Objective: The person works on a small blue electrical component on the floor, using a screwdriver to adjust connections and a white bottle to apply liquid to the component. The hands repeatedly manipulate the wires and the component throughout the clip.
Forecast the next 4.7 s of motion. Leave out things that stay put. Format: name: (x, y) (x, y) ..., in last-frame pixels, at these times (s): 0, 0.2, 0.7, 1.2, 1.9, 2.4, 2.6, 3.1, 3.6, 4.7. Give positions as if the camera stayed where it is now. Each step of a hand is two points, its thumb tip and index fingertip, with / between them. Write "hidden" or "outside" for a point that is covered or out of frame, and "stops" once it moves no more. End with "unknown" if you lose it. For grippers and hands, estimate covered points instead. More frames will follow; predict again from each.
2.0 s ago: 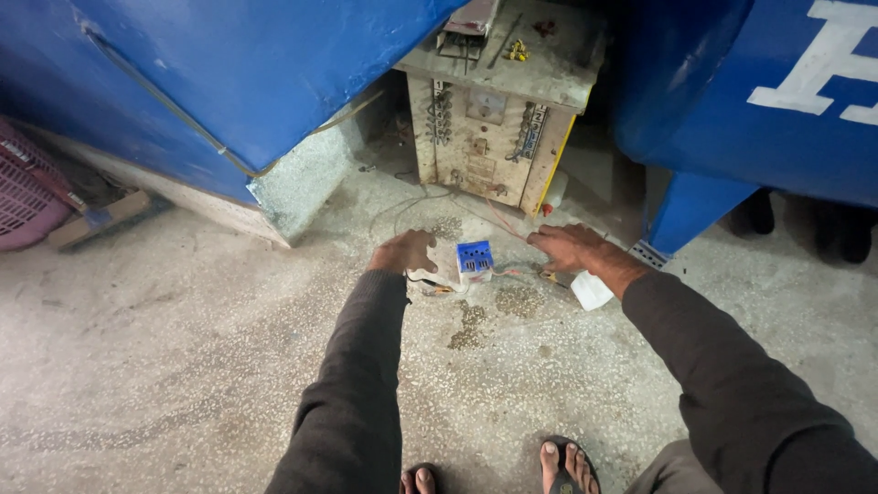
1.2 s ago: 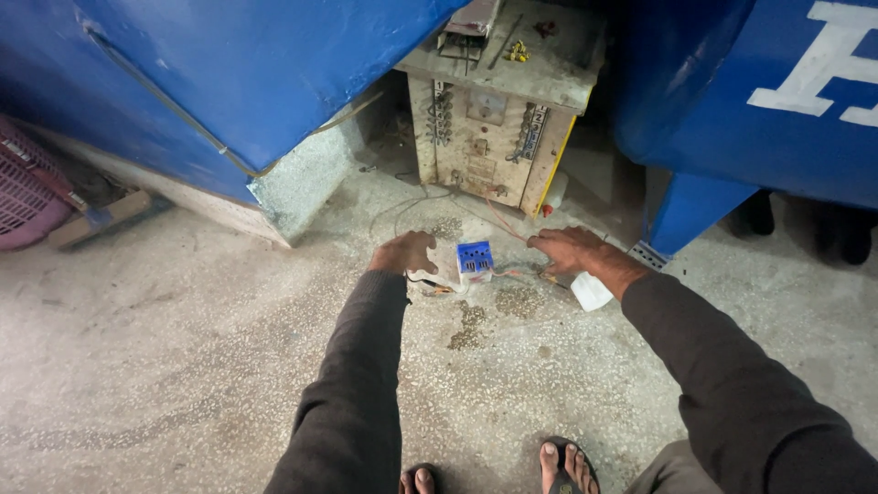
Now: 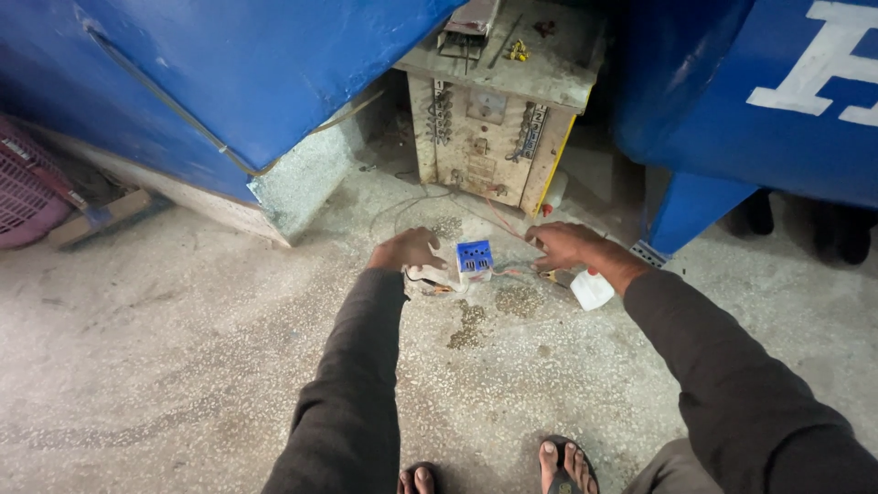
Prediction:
left hand: (445, 267)/(437, 247) (462, 261)/(450, 259) (462, 261)/(454, 229) (452, 244)/(449, 213) (444, 251)/(442, 230) (444, 257)/(442, 237) (454, 258)/(444, 235) (449, 213)/(437, 178) (442, 222)/(434, 184) (438, 223)/(432, 187)
right hand: (532, 264)/(528, 240) (518, 256)/(523, 240) (515, 249)/(521, 225) (522, 241)/(526, 219) (533, 257)/(529, 240) (534, 259)/(528, 242) (530, 254)/(526, 231) (523, 211)/(529, 192) (525, 242)/(527, 221) (529, 250)/(527, 235)

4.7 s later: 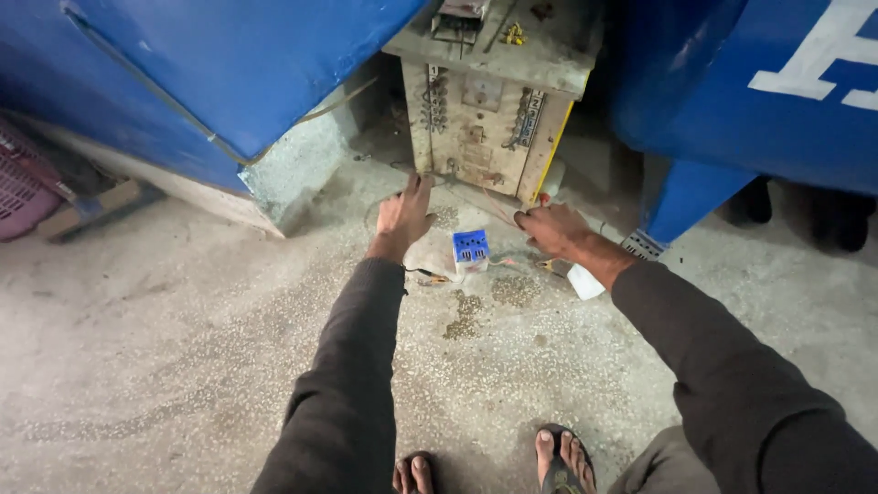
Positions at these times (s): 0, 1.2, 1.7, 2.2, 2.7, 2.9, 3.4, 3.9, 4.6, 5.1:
left hand: (435, 216)/(429, 179) (434, 218)/(431, 182) (432, 217)/(431, 185) (432, 216)/(429, 184) (442, 226)/(442, 195) (464, 247)/(464, 212) (489, 305)/(502, 268) (543, 302)/(568, 253) (481, 275)/(484, 235) (463, 273)/(462, 235)
right hand: (528, 243)/(526, 227) (529, 246)/(527, 232) (529, 245)/(527, 232) (528, 246)/(525, 233) (522, 245)/(522, 228) (505, 242)/(501, 205) (527, 280)/(528, 238) (587, 251)/(619, 219) (547, 249)/(548, 223) (530, 261)/(528, 230)

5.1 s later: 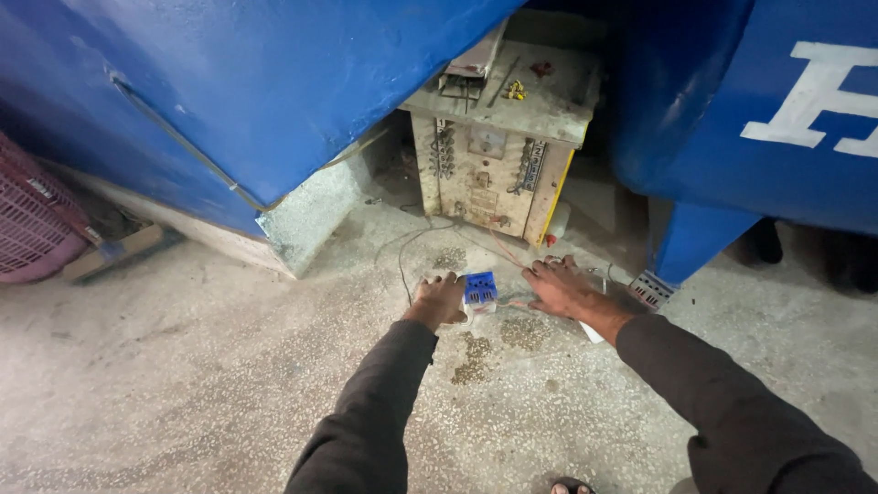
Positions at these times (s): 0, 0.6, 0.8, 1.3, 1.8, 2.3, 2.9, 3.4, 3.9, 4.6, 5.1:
small white squeeze bottle with red nozzle: (558, 222) (558, 222) (558, 222) (558, 222) (558, 222) (558, 222) (558, 222) (550, 226) (554, 229) (490, 271) (494, 285)
left hand: (464, 318)/(463, 280) (469, 319)/(468, 282) (468, 321)/(466, 285) (451, 328)/(442, 311) (454, 317)/(447, 298) (452, 318)/(444, 301) (462, 300)/(461, 273) (457, 330)/(456, 308) (459, 323)/(458, 296) (509, 289)/(496, 254) (503, 304)/(500, 275)
right hand: (529, 306)/(527, 276) (531, 303)/(526, 277) (533, 304)/(527, 279) (540, 308)/(536, 288) (542, 310)/(534, 293) (553, 293)/(547, 284) (538, 268)/(535, 261) (536, 272)/(540, 245) (561, 239)/(566, 247) (496, 262)/(507, 253) (503, 277)/(510, 277)

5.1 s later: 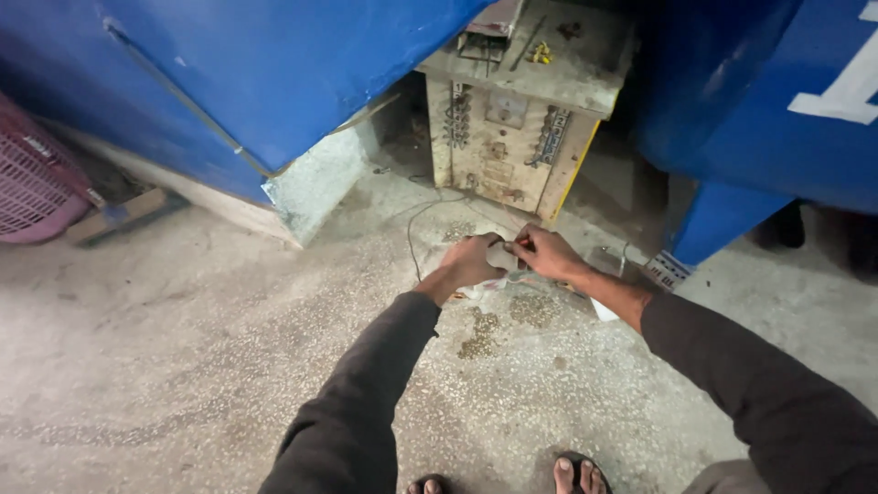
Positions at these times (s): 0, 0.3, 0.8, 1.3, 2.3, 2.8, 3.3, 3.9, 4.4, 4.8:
small white squeeze bottle with red nozzle: (503, 255) (504, 256) (495, 260) (482, 257) (465, 251) (474, 248) (483, 234) (493, 228) stops
left hand: (506, 275)/(503, 245) (517, 277)/(502, 247) (507, 286)/(496, 252) (501, 274)/(495, 244) (488, 273)/(487, 245) (494, 276)/(490, 245) (500, 265)/(497, 229) (499, 267)/(495, 234) stops
right hand: (508, 247)/(515, 247) (497, 241)/(515, 251) (502, 246)/(510, 256) (504, 242)/(513, 246) (489, 248)/(484, 230) (493, 248)/(490, 237) (495, 240)/(498, 231) stops

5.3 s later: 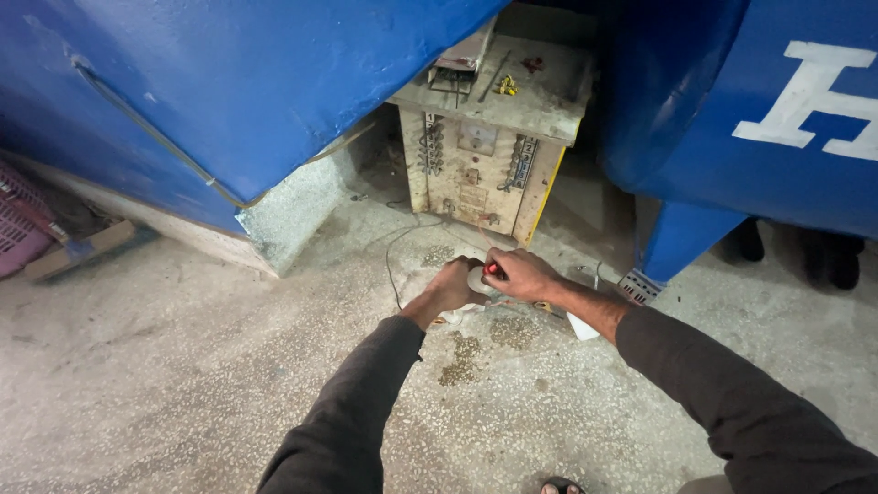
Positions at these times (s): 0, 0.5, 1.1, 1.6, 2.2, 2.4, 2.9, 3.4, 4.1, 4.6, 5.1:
small battery with blue top: (468, 310) (468, 310) (468, 310) (468, 310) (468, 310) (468, 310) (469, 299) (470, 291) (474, 283) (473, 295) (476, 309)
small white squeeze bottle with red nozzle: (480, 279) (479, 278) (478, 273) (476, 274) (479, 276) (480, 280) (484, 283) (543, 272) (538, 254) (529, 252) (527, 253)
left hand: (489, 305)/(487, 270) (485, 306)/(485, 272) (483, 297)/(480, 264) (479, 293)/(481, 262) (481, 298)/(482, 268) (481, 301)/(483, 269) (476, 310)/(477, 274) (469, 320)/(470, 285) (466, 307)/(460, 274) (468, 313)/(465, 284) (470, 327)/(470, 298)
right hand: (482, 277)/(485, 270) (483, 279)/(485, 270) (488, 273)/(483, 261) (485, 269)/(486, 262) (489, 275)/(485, 264) (490, 278)/(483, 265) (495, 278)/(494, 269) (545, 268)/(546, 259) (547, 242)/(558, 245) (541, 245)/(549, 243) (539, 243)/(545, 240)

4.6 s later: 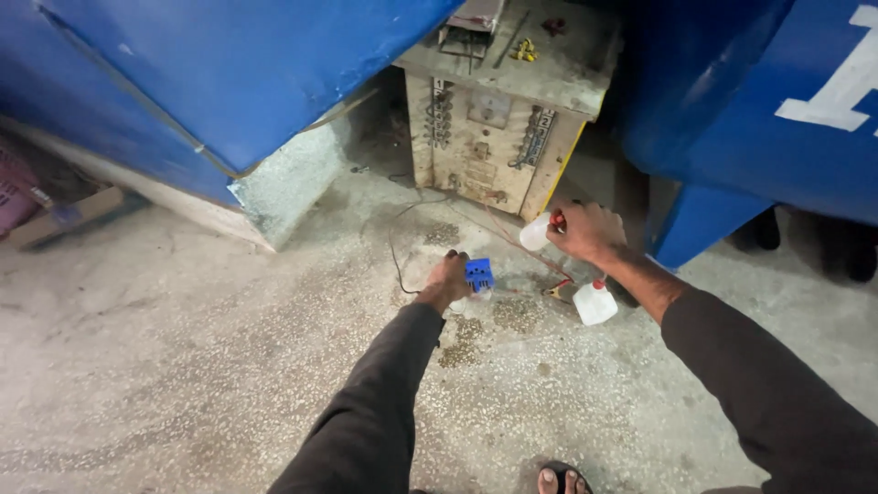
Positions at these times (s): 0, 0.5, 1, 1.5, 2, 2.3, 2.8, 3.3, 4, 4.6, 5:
small battery with blue top: (477, 277) (481, 291) (485, 306) (486, 310) (487, 311) (488, 311) (488, 315) (494, 311) (493, 306) stops
small white squeeze bottle with red nozzle: (538, 232) (535, 234) (528, 236) (523, 240) (518, 245) (517, 245) (514, 244) (512, 248) (508, 255) stops
left hand: (469, 292)/(467, 263) (471, 308)/(471, 277) (474, 322)/(474, 291) (475, 326)/(475, 294) (477, 327)/(476, 296) (478, 325)/(476, 296) (477, 330)/(476, 301) (481, 323)/(481, 294) (482, 322)/(484, 287) (476, 304)/(478, 282) (466, 298)/(470, 277)
right hand: (551, 225)/(559, 223) (548, 223)/(555, 221) (542, 229)/(548, 224) (540, 232)/(547, 227) (534, 235)/(540, 229) (530, 237)/(539, 230) (529, 236)/(536, 226) (526, 241)/(534, 232) (517, 245)/(525, 237) (520, 246)/(526, 240) (521, 252)/(525, 244)

